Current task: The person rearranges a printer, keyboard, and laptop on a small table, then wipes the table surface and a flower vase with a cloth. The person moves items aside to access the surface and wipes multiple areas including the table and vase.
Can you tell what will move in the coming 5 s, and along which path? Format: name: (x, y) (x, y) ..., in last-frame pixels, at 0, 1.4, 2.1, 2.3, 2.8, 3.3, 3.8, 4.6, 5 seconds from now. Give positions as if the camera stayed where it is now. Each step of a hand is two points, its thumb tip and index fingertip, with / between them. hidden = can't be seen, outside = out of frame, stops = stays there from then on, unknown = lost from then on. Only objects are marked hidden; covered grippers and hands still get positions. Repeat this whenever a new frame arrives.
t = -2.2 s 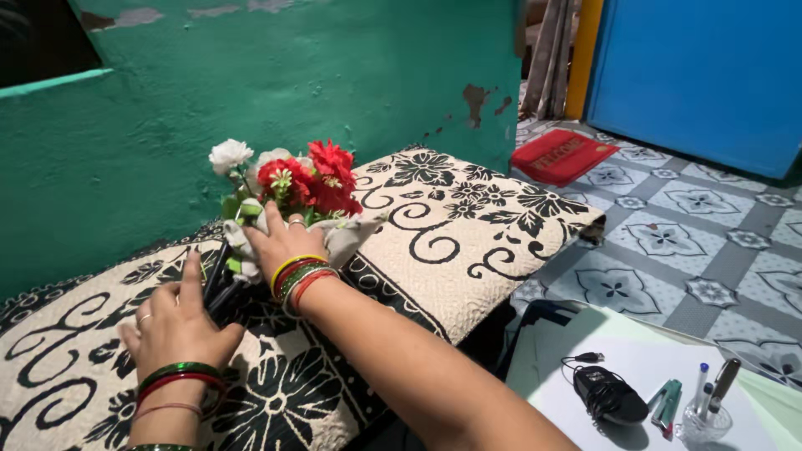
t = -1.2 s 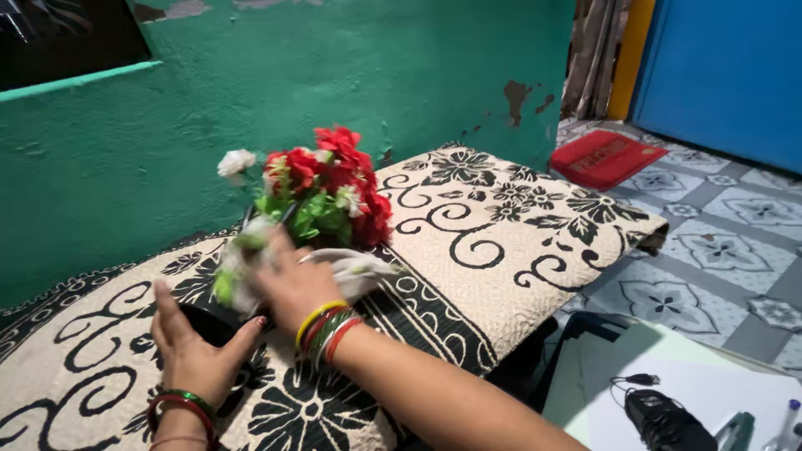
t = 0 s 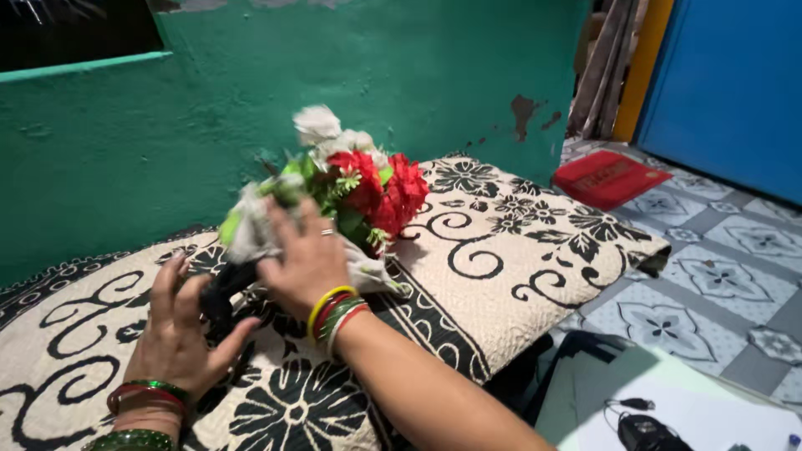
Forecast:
black vase with artificial flowers: (313, 213) (295, 209) (307, 217) (303, 214) (291, 221) (301, 215) (295, 217) (307, 220) (275, 230)
white and green cloth: (266, 225) (275, 200) (279, 238) (230, 267) (310, 188) (170, 244) (249, 303) (277, 296) (296, 184)
left hand: (251, 330)/(203, 268) (229, 326)/(165, 251) (239, 319)/(190, 262) (224, 316)/(177, 255) (217, 305)/(179, 267) (230, 325)/(182, 265) (217, 327)/(165, 254) (233, 337)/(161, 253) (242, 329)/(175, 254)
right hand: (266, 262)/(268, 204) (262, 235)/(280, 208) (284, 277)/(275, 239) (251, 315)/(232, 280) (319, 225)/(320, 171) (179, 281)/(162, 235) (251, 292)/(259, 291) (258, 337)/(254, 335) (294, 222)/(289, 189)

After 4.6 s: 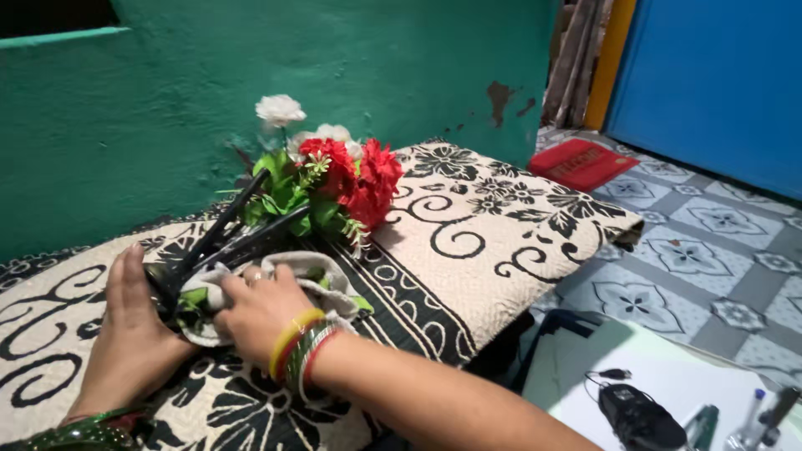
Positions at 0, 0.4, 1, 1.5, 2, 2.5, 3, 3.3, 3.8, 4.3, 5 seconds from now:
black vase with artificial flowers: (286, 207) (252, 217) (288, 189) (278, 205) (326, 197) (321, 189) (323, 192) (315, 200) (321, 193) (304, 174) (313, 184)
white and green cloth: (257, 286) (273, 167) (262, 196) (213, 213) (279, 159) (304, 187) (283, 199) (236, 228) (243, 160) (285, 180) (252, 168)
left hand: (210, 331)/(128, 244) (220, 322)/(143, 245) (175, 278)/(158, 259) (169, 302)/(103, 266) (226, 302)/(166, 247) (225, 284)/(181, 235) (251, 314)/(171, 231) (238, 301)/(167, 229) (235, 301)/(155, 226) (239, 298)/(160, 229) (233, 301)/(149, 230)
right hand: (238, 329)/(233, 327) (273, 207)/(266, 173) (270, 244)/(253, 218) (241, 255)/(228, 226) (274, 216)/(277, 166) (293, 226)/(288, 211) (278, 245)/(278, 228) (249, 275)/(246, 253) (257, 195)/(255, 170) (264, 210)/(266, 203) (242, 210)/(241, 177)

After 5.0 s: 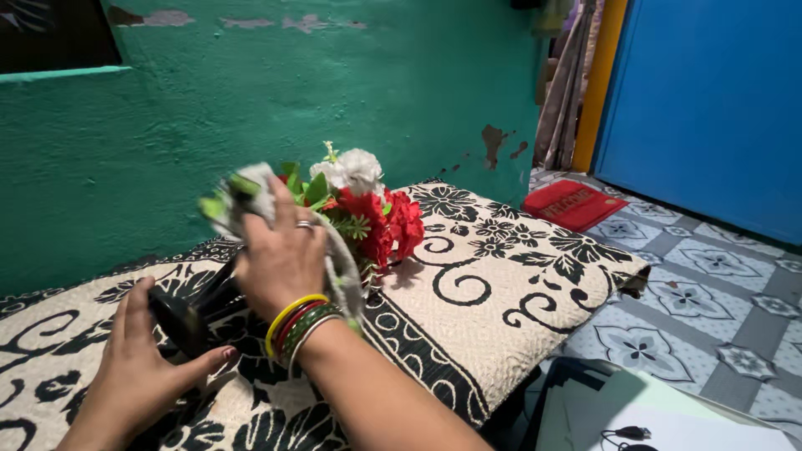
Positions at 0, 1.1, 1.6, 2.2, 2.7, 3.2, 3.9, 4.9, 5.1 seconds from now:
black vase with artificial flowers: (320, 225) (273, 226) (319, 234) (339, 216) (318, 215) (332, 215) (309, 227) (292, 232) (303, 230)
white and green cloth: (257, 210) (263, 210) (211, 250) (267, 225) (261, 224) (274, 213) (245, 243) (232, 316) (202, 239)
left hand: (226, 355)/(139, 274) (208, 340)/(116, 290) (204, 364)/(191, 290) (239, 339)/(140, 266) (225, 334)/(137, 275) (238, 355)/(143, 277) (222, 358)/(137, 281) (231, 356)/(133, 280) (221, 360)/(134, 275)
right hand: (244, 255)/(244, 220) (269, 249)/(262, 226) (207, 297)/(198, 260) (271, 246)/(266, 214) (241, 266)/(241, 239) (264, 249)/(261, 220) (231, 276)/(229, 252) (243, 287)/(231, 278) (225, 273)/(205, 243)

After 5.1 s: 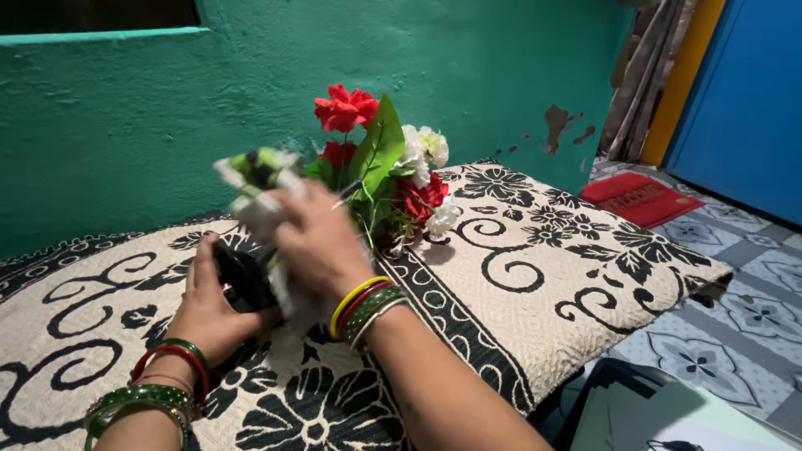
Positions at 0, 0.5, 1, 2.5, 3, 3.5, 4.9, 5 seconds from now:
black vase with artificial flowers: (357, 200) (347, 206) (358, 198) (206, 169) (176, 151) (192, 235) (219, 219) (226, 234)
white and green cloth: (266, 200) (293, 289) (280, 243) (309, 293) outside (311, 81) (352, 21) (293, 144)
left hand: (274, 316)/(203, 229) (256, 291)/(216, 241) (289, 305)/(253, 246) (249, 248)/(221, 205) (211, 232)/(142, 180) (159, 297)/(184, 247) (175, 293)/(171, 259) (171, 292)/(187, 268)
right hand: (284, 234)/(268, 204) (307, 273)/(305, 264) (294, 241)/(289, 229) (298, 266)/(285, 243) outside (332, 141)/(325, 84) (349, 111)/(357, 53) (333, 168)/(312, 143)

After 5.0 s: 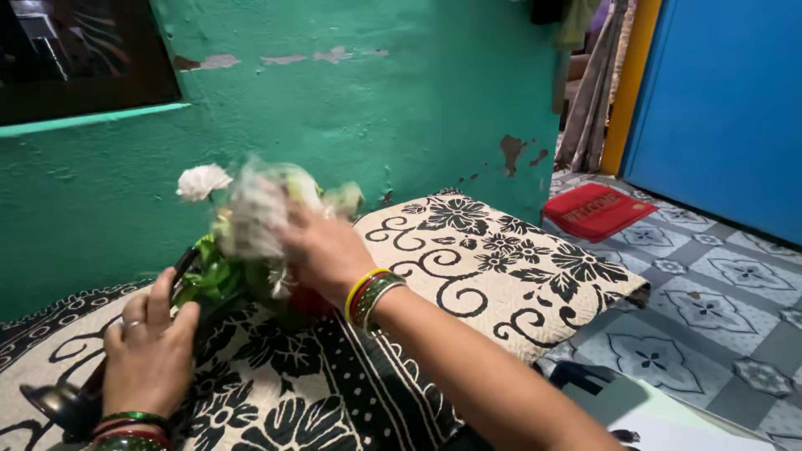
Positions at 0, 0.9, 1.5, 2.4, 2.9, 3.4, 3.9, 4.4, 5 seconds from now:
black vase with artificial flowers: (219, 282) (206, 319) (212, 306) (205, 298) (234, 303) (238, 304) (234, 306) (231, 312) (232, 318)
white and green cloth: (269, 213) (300, 261) (314, 237) (425, 178) (373, 162) (315, 207) (313, 234) (346, 174) (296, 267)
left hand: (175, 335)/(187, 313) (206, 349)/(148, 290) (210, 350)/(161, 300) (161, 344)/(157, 265) (231, 355)/(198, 285) (231, 359)/(197, 286) (233, 359)/(199, 287) (238, 360)/(197, 292) (239, 354)/(196, 283)
right hand: (302, 228)/(284, 211) (314, 245)/(290, 230) (343, 271)/(338, 240) (398, 199)/(398, 212) (368, 215)/(372, 183) (353, 249)/(340, 229) (350, 254)/(335, 237) (357, 225)/(357, 212) (325, 267)/(304, 241)

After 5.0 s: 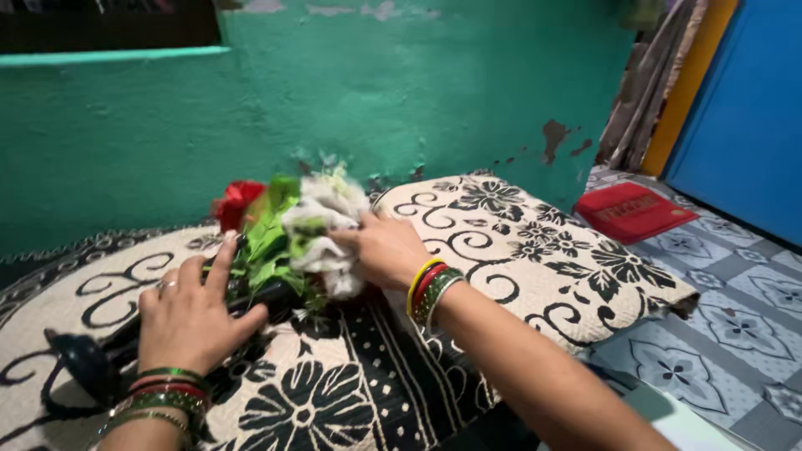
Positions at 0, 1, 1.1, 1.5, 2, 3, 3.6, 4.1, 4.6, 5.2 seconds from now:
black vase with artificial flowers: (257, 276) (262, 267) (262, 267) (258, 242) (265, 251) (268, 218) (269, 212) (257, 216) (289, 267) (259, 249)
white and green cloth: (326, 232) (345, 221) (371, 201) (316, 178) (316, 185) (309, 240) (306, 235) (299, 234) (367, 120) (369, 192)
left hand: (261, 311)/(226, 236) (254, 314)/(214, 242) (256, 314)/(209, 242) (235, 304)/(237, 255) (283, 277)/(219, 214) (265, 280)/(254, 239) (272, 281)/(252, 234) (276, 280)/(253, 239) (244, 296)/(292, 254) (266, 296)/(230, 217)
right hand: (354, 235)/(336, 206) (364, 236)/(356, 217) (397, 215)/(389, 201) (363, 202)/(342, 167) (371, 219)/(350, 197) (347, 266)/(324, 247) (341, 267)/(324, 243) (347, 262)/(322, 232) (404, 173)/(382, 126) (418, 196)/(405, 182)

